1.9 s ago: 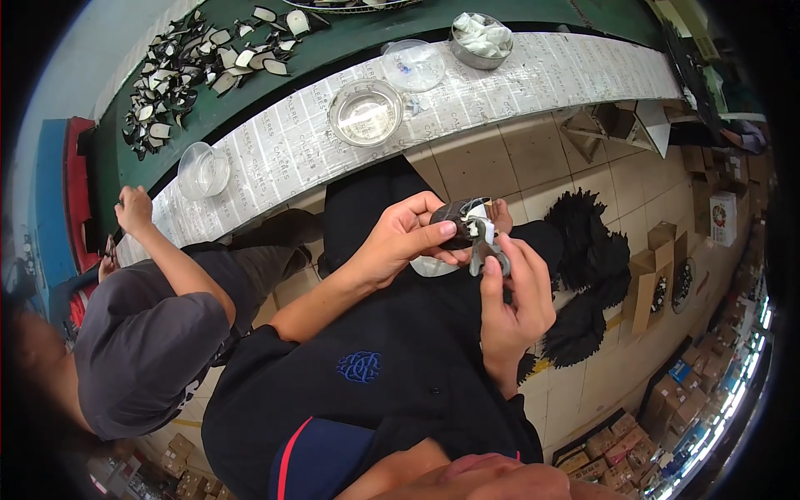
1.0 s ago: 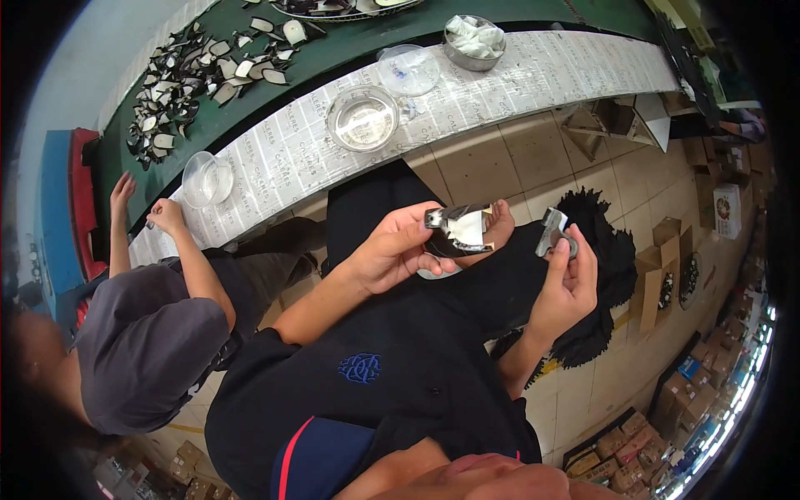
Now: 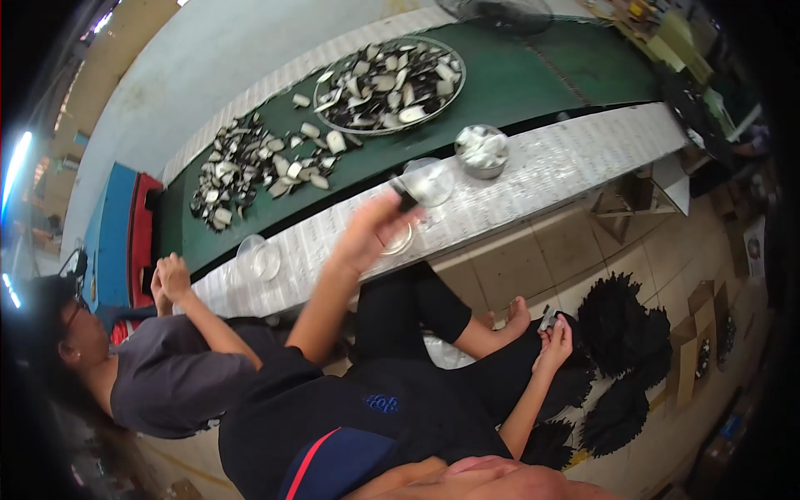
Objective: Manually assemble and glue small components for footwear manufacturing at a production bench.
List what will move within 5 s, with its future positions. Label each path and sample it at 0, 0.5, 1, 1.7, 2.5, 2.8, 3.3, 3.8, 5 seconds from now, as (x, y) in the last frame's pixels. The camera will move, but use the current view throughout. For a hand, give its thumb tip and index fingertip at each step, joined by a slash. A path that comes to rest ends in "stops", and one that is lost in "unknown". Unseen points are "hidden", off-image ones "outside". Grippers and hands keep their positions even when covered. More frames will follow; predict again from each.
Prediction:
gray metal clip tool with white pad: (549, 321) (547, 315) (547, 312) (502, 303) (482, 306) (498, 328) (565, 321) (566, 322) (382, 228)
black and white shoe heel: (414, 190) (351, 31) (454, 112) (488, 279) (484, 286) (479, 284) (430, 294) (435, 103) hidden
left hand: (389, 194)/(404, 190) (347, 41)/(358, 39) (438, 110)/(449, 115) (474, 287)/(485, 268) (469, 290)/(481, 274) (466, 291)/(480, 274) (421, 308)/(456, 293) (416, 109)/(432, 110) (328, 255)/(334, 272)
right hand: (561, 322)/(560, 315) (556, 321)/(555, 314) (556, 318)/(556, 312) (503, 324)/(514, 307) (486, 332)/(492, 314) (519, 347)/(526, 325) (578, 329)/(577, 316) (576, 334)/(577, 322) (394, 231)/(390, 221)

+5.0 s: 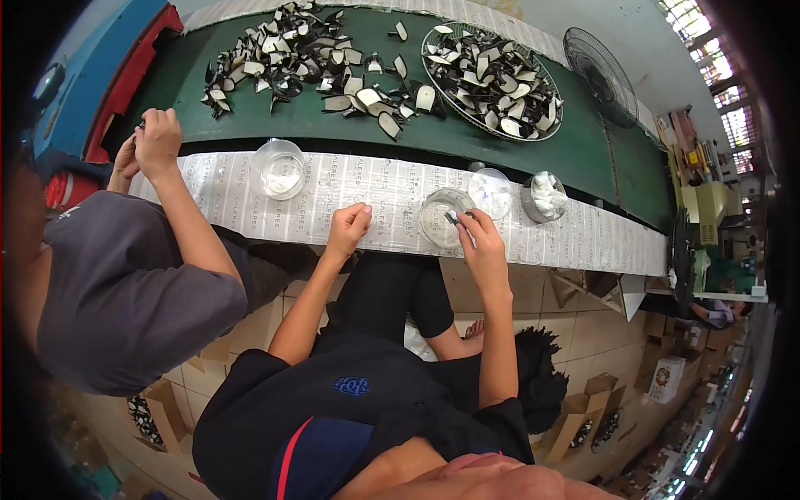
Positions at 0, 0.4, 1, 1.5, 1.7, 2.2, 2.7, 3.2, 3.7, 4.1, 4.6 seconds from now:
gray metal clip tool with white pad: (452, 219) (450, 218) (482, 235) (489, 241) (485, 237) (500, 256) (498, 273) (513, 342) (515, 339) (515, 337) (514, 343)
black and white shoe heel: hidden hidden hidden hidden hidden hidden hidden hidden (392, 70) (370, 42) (375, 96)
left hand: (369, 208)/(364, 228) (372, 211)/(366, 230) (370, 209)/(364, 228) (368, 209)/(363, 228) (366, 206)/(362, 226) (355, 204)/(350, 222) (364, 194)/(361, 213) (403, 91)/(391, 72) (394, 78)/(395, 70) (373, 24)/(377, 23) (362, 82)/(373, 81)
right hand: (463, 229)/(464, 218) (463, 226)/(463, 215) (497, 236)/(498, 227) (503, 243)/(504, 234) (498, 244)/(500, 233) (502, 268)/(506, 259) (497, 287)/(503, 279) (519, 351)/(521, 344) stops

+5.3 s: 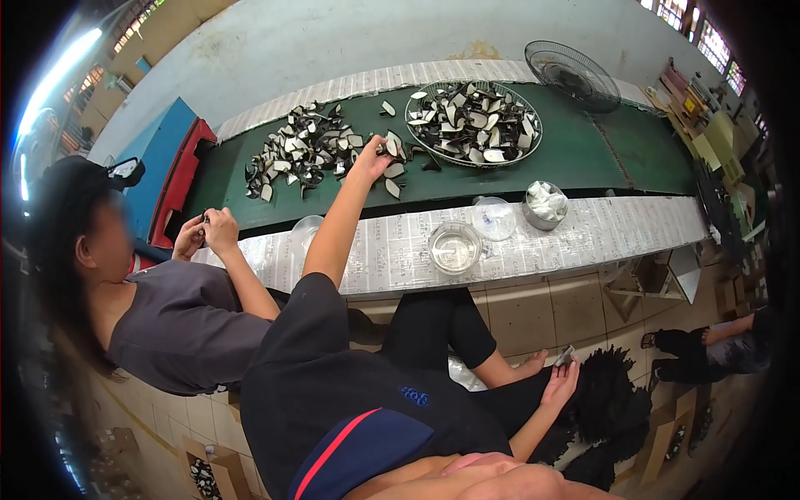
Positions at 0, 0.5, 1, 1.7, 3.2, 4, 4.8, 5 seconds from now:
gray metal clip tool with white pad: (565, 356) (559, 357) (558, 353) (561, 358) (549, 338) (498, 317) (488, 326) (500, 320)
black and white shoe heel: (385, 147) (390, 158) (377, 150) (366, 132) (480, 324) (484, 311) stops
left hand: (381, 138)/(388, 141) (395, 151)/(396, 149) (373, 139)/(378, 143) (352, 119)/(369, 121) (480, 333)/(481, 332) (476, 315)/(485, 301) stops
right hand: (575, 363)/(575, 355) (570, 368)/(571, 359) (566, 362)/(567, 353) (567, 365)/(569, 356) (561, 348)/(562, 341) (498, 332)/(502, 318) (496, 340)/(501, 326) (506, 336)/(511, 322)

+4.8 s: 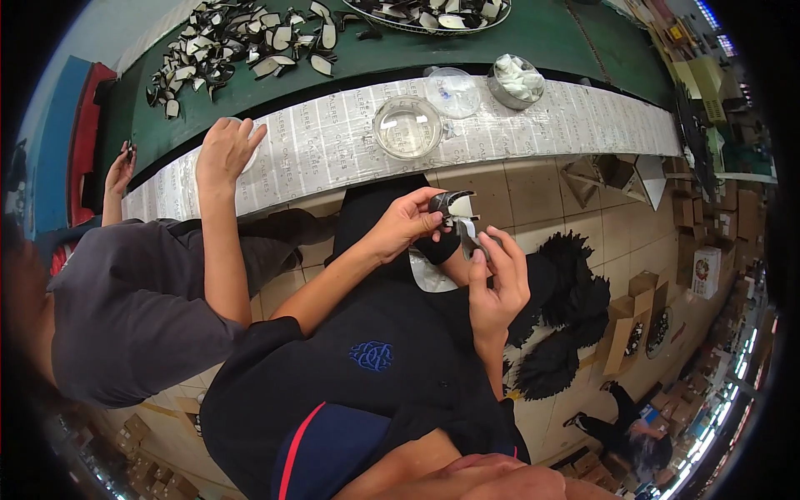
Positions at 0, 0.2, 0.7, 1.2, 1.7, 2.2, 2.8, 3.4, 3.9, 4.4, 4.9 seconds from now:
gray metal clip tool with white pad: (469, 236) (483, 228) (466, 219) (486, 216) (499, 232) (473, 230) (504, 222) (487, 226) (545, 240) (532, 260) (535, 257)
black and white shoe heel: (452, 207) (453, 209) (450, 212) (458, 216) (455, 214) (456, 213) (456, 210) (457, 209) (455, 210) (472, 104) hidden
left hand: (443, 215)/(451, 197) (443, 216)/(453, 201) (445, 222)/(453, 206) (448, 226)/(455, 210) (440, 217)/(451, 209) (445, 217)/(453, 210) (442, 210)/(449, 209) (442, 210)/(452, 206) (438, 207)/(447, 207) (447, 100)/(457, 94) (312, 35)/(300, 33)
right hand: (480, 253)/(487, 237) (491, 247)/(498, 232) (477, 239)/(479, 223) (492, 234)/(495, 217) (511, 247)/(520, 231) (483, 240)/(489, 223) (509, 241)/(519, 225) (494, 244)/(504, 228) (556, 248)/(560, 240) (544, 268)/(542, 261) (547, 265)/(545, 257)

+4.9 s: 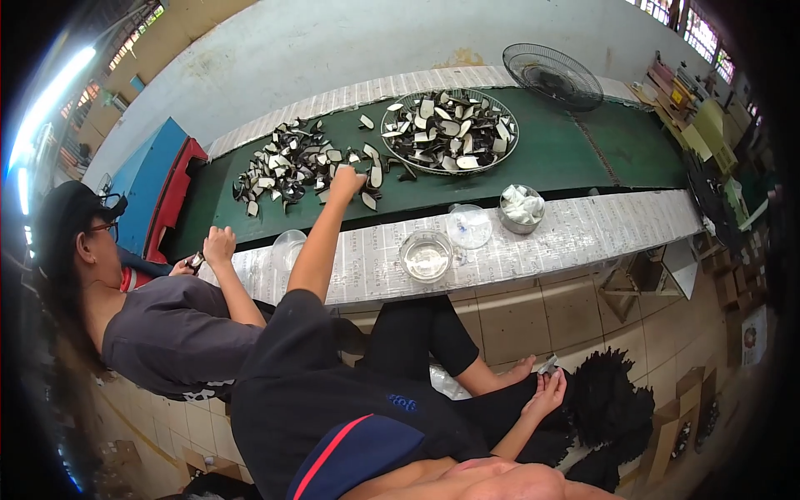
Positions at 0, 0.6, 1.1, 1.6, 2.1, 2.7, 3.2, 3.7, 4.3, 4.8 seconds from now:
gray metal clip tool with white pad: (548, 366) (549, 363) (489, 322) (431, 320) (430, 324) (433, 334) (439, 328) (447, 322) (463, 333) (442, 334)
black and white shoe heel: hidden (337, 165) (376, 277) (418, 312) (424, 319) (428, 322) (431, 326) stops
left hand: (360, 174)/(352, 171) (327, 163)/(334, 164) (366, 275)/(379, 272) (410, 318)/(417, 303) (418, 325)/(425, 312) (420, 327)/(429, 314) (423, 330)/(433, 318) (425, 331)/(434, 319) (420, 325)/(435, 320) (423, 324)/(435, 323)
right hand: (559, 372)/(558, 366) (559, 371)/(559, 365) (506, 325)/(502, 315) (440, 334)/(442, 319) (434, 342)/(436, 329) (441, 347)/(444, 333) (450, 342)/(450, 329) (451, 340)/(453, 326) (475, 343)/(481, 330) (450, 344)/(456, 330)

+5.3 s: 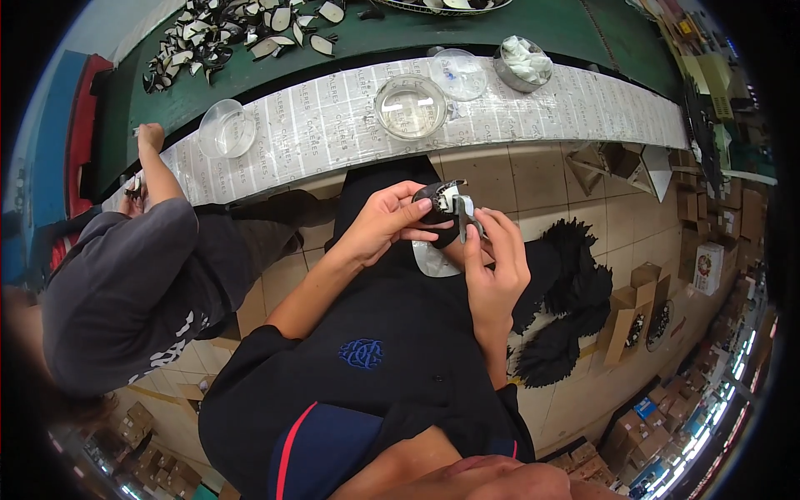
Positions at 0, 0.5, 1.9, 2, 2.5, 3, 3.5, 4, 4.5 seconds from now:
gray metal clip tool with white pad: (466, 215) (482, 215) (539, 246) (539, 253) (533, 249) (534, 243) (535, 247) (534, 245) (526, 221)
black and white shoe heel: (439, 201) (442, 199) (413, 218) (414, 222) (472, 89) hidden hidden hidden hidden
black and white shoe heel: (331, 11) (331, 11) (331, 11) (331, 11) (331, 11) (328, 6) (325, 1) (349, 111) (324, 116)
left hand: (427, 200)/(438, 196) (425, 195)/(438, 196) (395, 218)/(438, 204) (404, 226)/(443, 218) (442, 95)/(467, 97) outside (328, 10)/(317, 7) (371, 137)/(354, 113) (334, 122)/(326, 105)
right hand: (473, 231)/(481, 213) (487, 232)/(498, 216) (554, 253)/(553, 247) (551, 261)/(551, 254) (546, 259)/(545, 251) (547, 256)/(546, 247) (547, 257)/(546, 249) (547, 253)/(546, 245) (542, 232)/(540, 224)

